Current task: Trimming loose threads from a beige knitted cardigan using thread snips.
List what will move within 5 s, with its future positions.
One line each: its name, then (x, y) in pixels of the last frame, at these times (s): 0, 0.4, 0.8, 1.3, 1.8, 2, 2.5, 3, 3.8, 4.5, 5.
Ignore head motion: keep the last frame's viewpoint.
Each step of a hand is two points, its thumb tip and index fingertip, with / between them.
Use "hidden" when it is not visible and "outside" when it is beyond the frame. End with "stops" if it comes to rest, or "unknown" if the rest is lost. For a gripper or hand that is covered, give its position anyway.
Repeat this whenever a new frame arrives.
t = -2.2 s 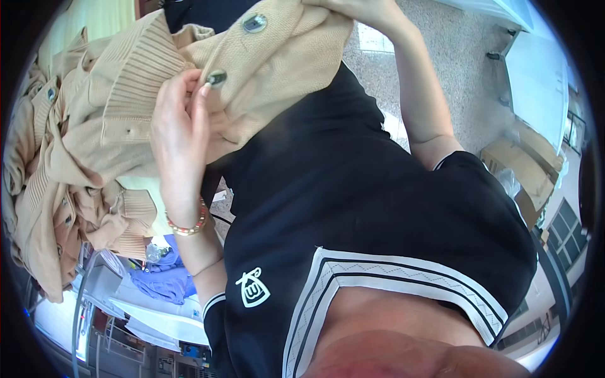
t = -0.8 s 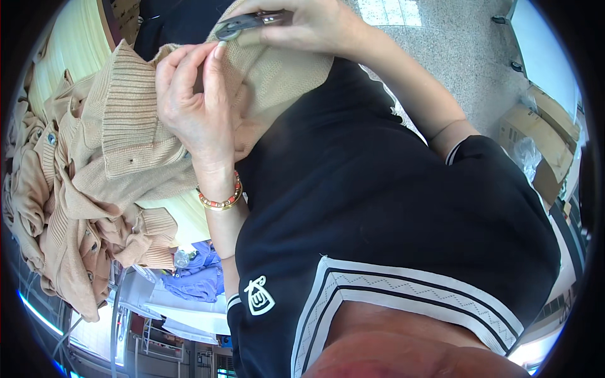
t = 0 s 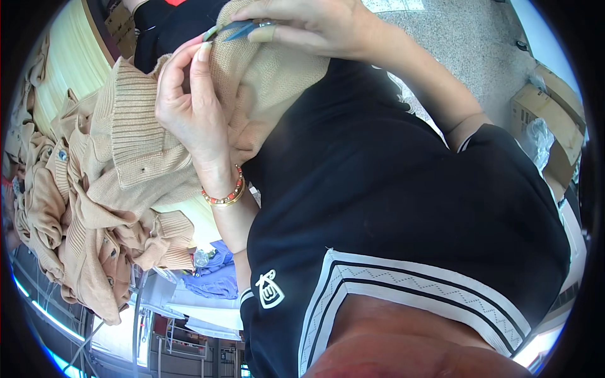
beige knitted cardigan: (227, 99) (224, 99) (228, 101) (219, 117) (208, 129) (202, 140) (219, 123) (219, 122) (212, 126) (217, 124) (206, 128)
metal thread snips: (248, 27) (234, 33) (229, 34) (235, 33) (241, 64) (226, 73) (224, 52) (222, 53) (222, 60) (218, 58) (238, 38)
left hand: (202, 48)/(203, 41) (199, 50)/(202, 44) (210, 53)/(211, 50) (184, 113)/(173, 106) (186, 113)/(183, 106) (173, 109)/(160, 82) (196, 95)/(164, 84) (192, 87)/(183, 85) (173, 85)/(175, 79) (187, 86)/(186, 79) (173, 97)/(145, 76)
right hand: (257, 33)/(236, 9) (249, 33)/(235, 21) (249, 34)/(236, 23) (256, 30)/(229, 11) (238, 75)/(207, 59) (219, 108)/(177, 75) (213, 66)/(189, 62) (221, 57)/(203, 51) (238, 61)/(212, 43) (239, 58)/(217, 41) (212, 77)/(194, 45)

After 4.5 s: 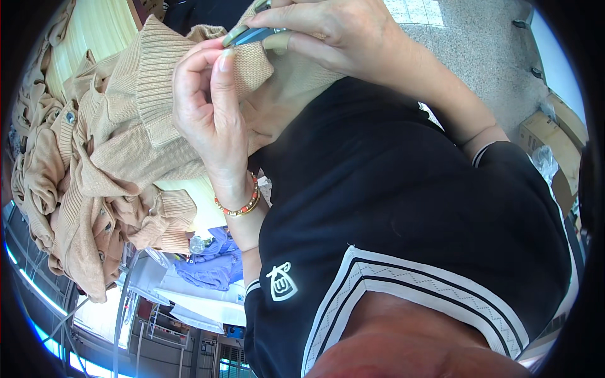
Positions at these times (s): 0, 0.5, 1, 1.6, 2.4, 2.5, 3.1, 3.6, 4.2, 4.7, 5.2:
beige knitted cardigan: (248, 99) (237, 100) (250, 87) (250, 92) (240, 95) (241, 90) (254, 92) (246, 94) (253, 85) (254, 87) (233, 111)
metal thread snips: (260, 34) (290, 16) hidden hidden (281, 29) (281, 27) (273, 27) (267, 36) (250, 30) (252, 27) hidden
left hand: (224, 55)/(224, 48) (207, 63)/(181, 37) (232, 73)/(207, 48) (218, 70)/(196, 36) (206, 67)/(194, 42) (210, 64)/(197, 42) (224, 54)/(218, 49) (208, 51)/(207, 49) (219, 51)/(213, 48) (226, 53)/(215, 45) (190, 99)/(182, 73)
right hand: (281, 37)/(262, 17) (256, 48)/(241, 14) outside (270, 5)/outside (272, 30)/(233, 22) (273, 28)/(236, 20) (269, 37)/(242, 20) (276, 41)/(256, 14) (267, 43)/(253, 19) (272, 32)/(258, 13) (263, 14)/outside

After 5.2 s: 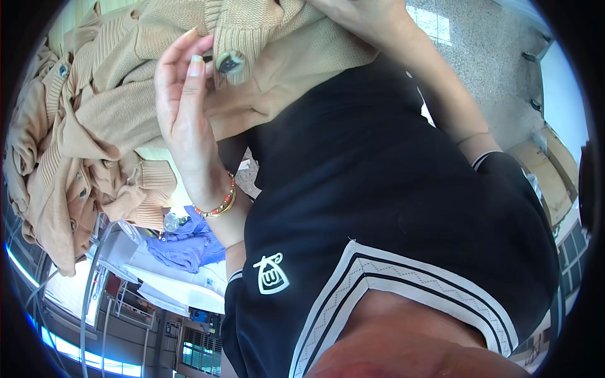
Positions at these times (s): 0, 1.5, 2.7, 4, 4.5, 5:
beige knitted cardigan: (236, 80) (256, 76) (251, 77) (246, 71) (247, 72) (255, 77)
metal thread snips: hidden (277, 38) (274, 28) (262, 23) (262, 23) (260, 30)
left hand: (193, 61)/(189, 34) (238, 51)/(215, 34) (224, 50)/(215, 43) (217, 40)/(215, 34) (219, 42)/(217, 35) (230, 47)/(226, 37)
right hand: outside (274, 21)/(243, 15) (274, 28)/(246, 21) (277, 40)/(258, 9) (278, 33)/(258, 5) (277, 40)/(250, 11)

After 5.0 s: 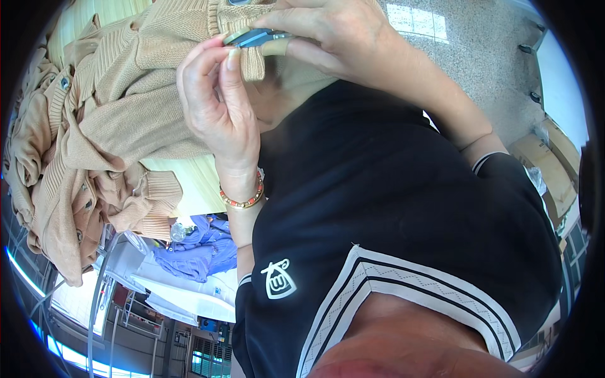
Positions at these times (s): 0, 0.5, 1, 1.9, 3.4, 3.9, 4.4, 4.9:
beige knitted cardigan: (257, 83) (259, 60) (223, 73) (187, 116) (161, 143) (157, 144) (187, 120) (198, 126)
metal thread snips: (260, 37) outside outside (342, 21) (138, 131) (131, 125) (247, 26) (191, 114)
left hand: (232, 54)/(227, 45) (248, 75)/(201, 49) (107, 167)/(93, 153) (103, 192)/(100, 173) (127, 152)/(102, 145) (123, 162)/(99, 157) (140, 163)/(123, 168) (160, 143)/(168, 128)
right hand: (277, 46)/(249, 18) (296, 15)/outside outside (346, 22)/(327, 8) (163, 136)/(109, 121) (158, 118)/(112, 118) (252, 36)/(212, 13) (205, 105)/(170, 104)

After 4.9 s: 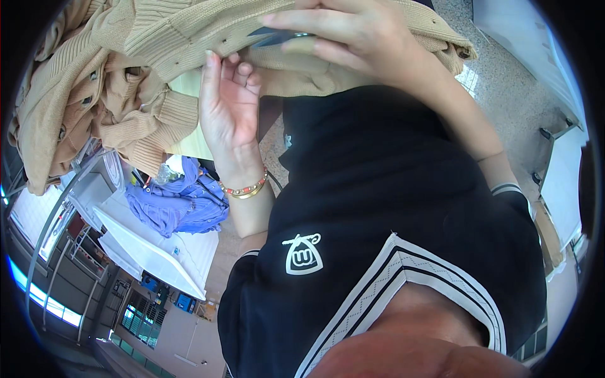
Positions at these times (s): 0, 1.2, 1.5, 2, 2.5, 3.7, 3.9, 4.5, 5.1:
beige knitted cardigan: (265, 57) (310, 27) (334, 26) (342, 23) (317, 17) (317, 25) (337, 23) (346, 25) (338, 27)
metal thread snips: (279, 37) hidden hidden hidden (420, 32) (392, 43) (442, 29) (446, 37) (437, 35)
left hand: (205, 60)/(220, 50) (233, 61)/(248, 42) (249, 48)/(263, 34) (256, 45)/(276, 27) (311, 27)/(317, 19) (299, 29)/(337, 13) (301, 29)/(329, 14) (310, 41)/(330, 27) (297, 45)/(319, 30)
right hand: (293, 38)/(268, 13) (450, 8)/outside (452, 22)/(456, 4) (450, 24)/(454, 2) (414, 38)/(413, 12) (407, 51)/(398, 29) (444, 40)/(444, 15) (444, 45)/(444, 23) (441, 46)/(439, 28)

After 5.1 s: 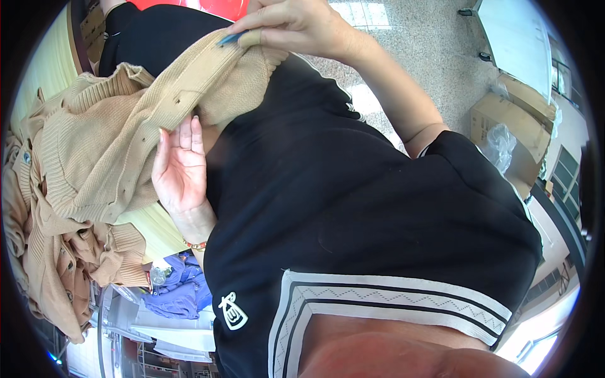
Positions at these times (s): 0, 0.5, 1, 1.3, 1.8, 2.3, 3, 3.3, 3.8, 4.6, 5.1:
beige knitted cardigan: (159, 113) (148, 131) (120, 113) (44, 164) (242, 78) hidden hidden hidden hidden hidden hidden
metal thread snips: (233, 38) (262, 11) (264, 10) outside outside outside outside outside outside hidden hidden
beige knitted cardigan: hidden hidden (39, 233) (39, 233) (39, 233) (39, 233) (65, 161) (73, 212) (98, 250) (178, 330) (191, 232)
left hand: (155, 140)/(160, 117) (166, 167)/(161, 152) (130, 128)/(100, 115) unknown
right hand: (243, 43)/(231, 29) (270, 27)/(251, 10) outside outside outside outside outside outside/(164, 1) (167, 18)/(170, 19) unknown

